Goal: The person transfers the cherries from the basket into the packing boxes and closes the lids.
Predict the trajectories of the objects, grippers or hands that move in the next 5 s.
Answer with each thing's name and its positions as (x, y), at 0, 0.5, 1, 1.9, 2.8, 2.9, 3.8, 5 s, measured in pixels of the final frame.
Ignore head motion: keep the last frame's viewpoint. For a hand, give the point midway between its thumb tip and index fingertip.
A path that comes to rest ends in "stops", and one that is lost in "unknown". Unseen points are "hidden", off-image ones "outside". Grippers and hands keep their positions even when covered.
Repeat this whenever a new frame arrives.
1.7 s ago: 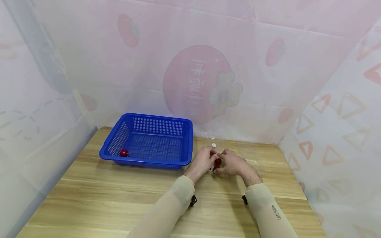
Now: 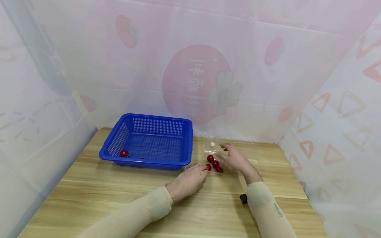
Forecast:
right hand: (213, 148) (214, 138) (213, 137) (215, 132) (219, 137) (219, 139) (215, 154) (212, 163)

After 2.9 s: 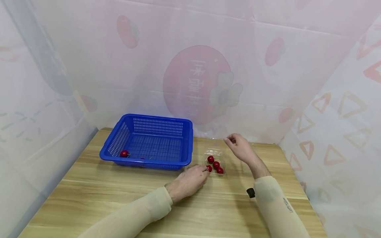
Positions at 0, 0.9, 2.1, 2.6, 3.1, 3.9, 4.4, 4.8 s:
left hand: (201, 177) (201, 177) (198, 175) (200, 172) (201, 164) (201, 162) stops
right hand: (220, 139) (215, 155) (213, 163) (214, 165) (213, 164) (216, 164) stops

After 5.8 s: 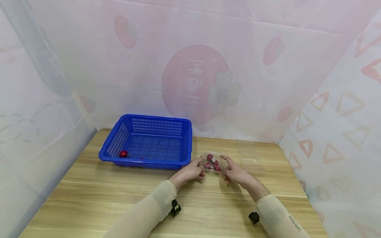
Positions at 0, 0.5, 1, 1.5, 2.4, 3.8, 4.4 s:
clear plastic clamshell box with white sticker: (213, 162) (213, 163) (213, 163) (213, 164) (213, 165) (219, 160) (223, 153)
left hand: (197, 161) (197, 162) (198, 161) (197, 161) (199, 163) (204, 168) (194, 160)
right hand: (217, 162) (216, 163) (217, 164) (216, 164) (211, 164) (211, 160) (215, 153)

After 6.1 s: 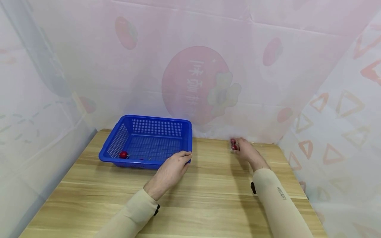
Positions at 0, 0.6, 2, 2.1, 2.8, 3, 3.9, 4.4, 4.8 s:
clear plastic clamshell box: (255, 157) (256, 157) (263, 157) (262, 156) (240, 153) (234, 153) (217, 162) stops
right hand: (229, 145) (243, 149) (255, 152) (254, 151) (231, 150) (225, 152) (212, 161) stops

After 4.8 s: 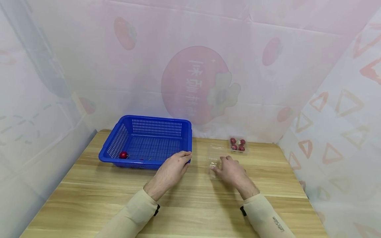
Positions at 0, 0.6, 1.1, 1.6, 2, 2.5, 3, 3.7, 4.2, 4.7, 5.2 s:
red cherry: hidden hidden hidden hidden hidden hidden hidden (144, 157) (146, 156) (152, 153) (161, 148)
right hand: (212, 162) (214, 163) (212, 168) stops

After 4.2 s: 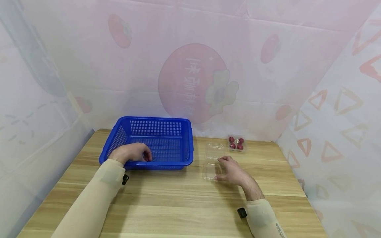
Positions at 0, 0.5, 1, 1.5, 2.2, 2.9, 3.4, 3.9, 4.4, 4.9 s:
red cherry: (146, 158) (153, 154) (162, 150) (172, 149) (191, 153) (207, 161) (212, 167) (211, 164) (211, 171) (213, 174)
left hand: (144, 163) (150, 157) (160, 151) (170, 150) (189, 154) (205, 162) (211, 167) (209, 166) (209, 171) (209, 176)

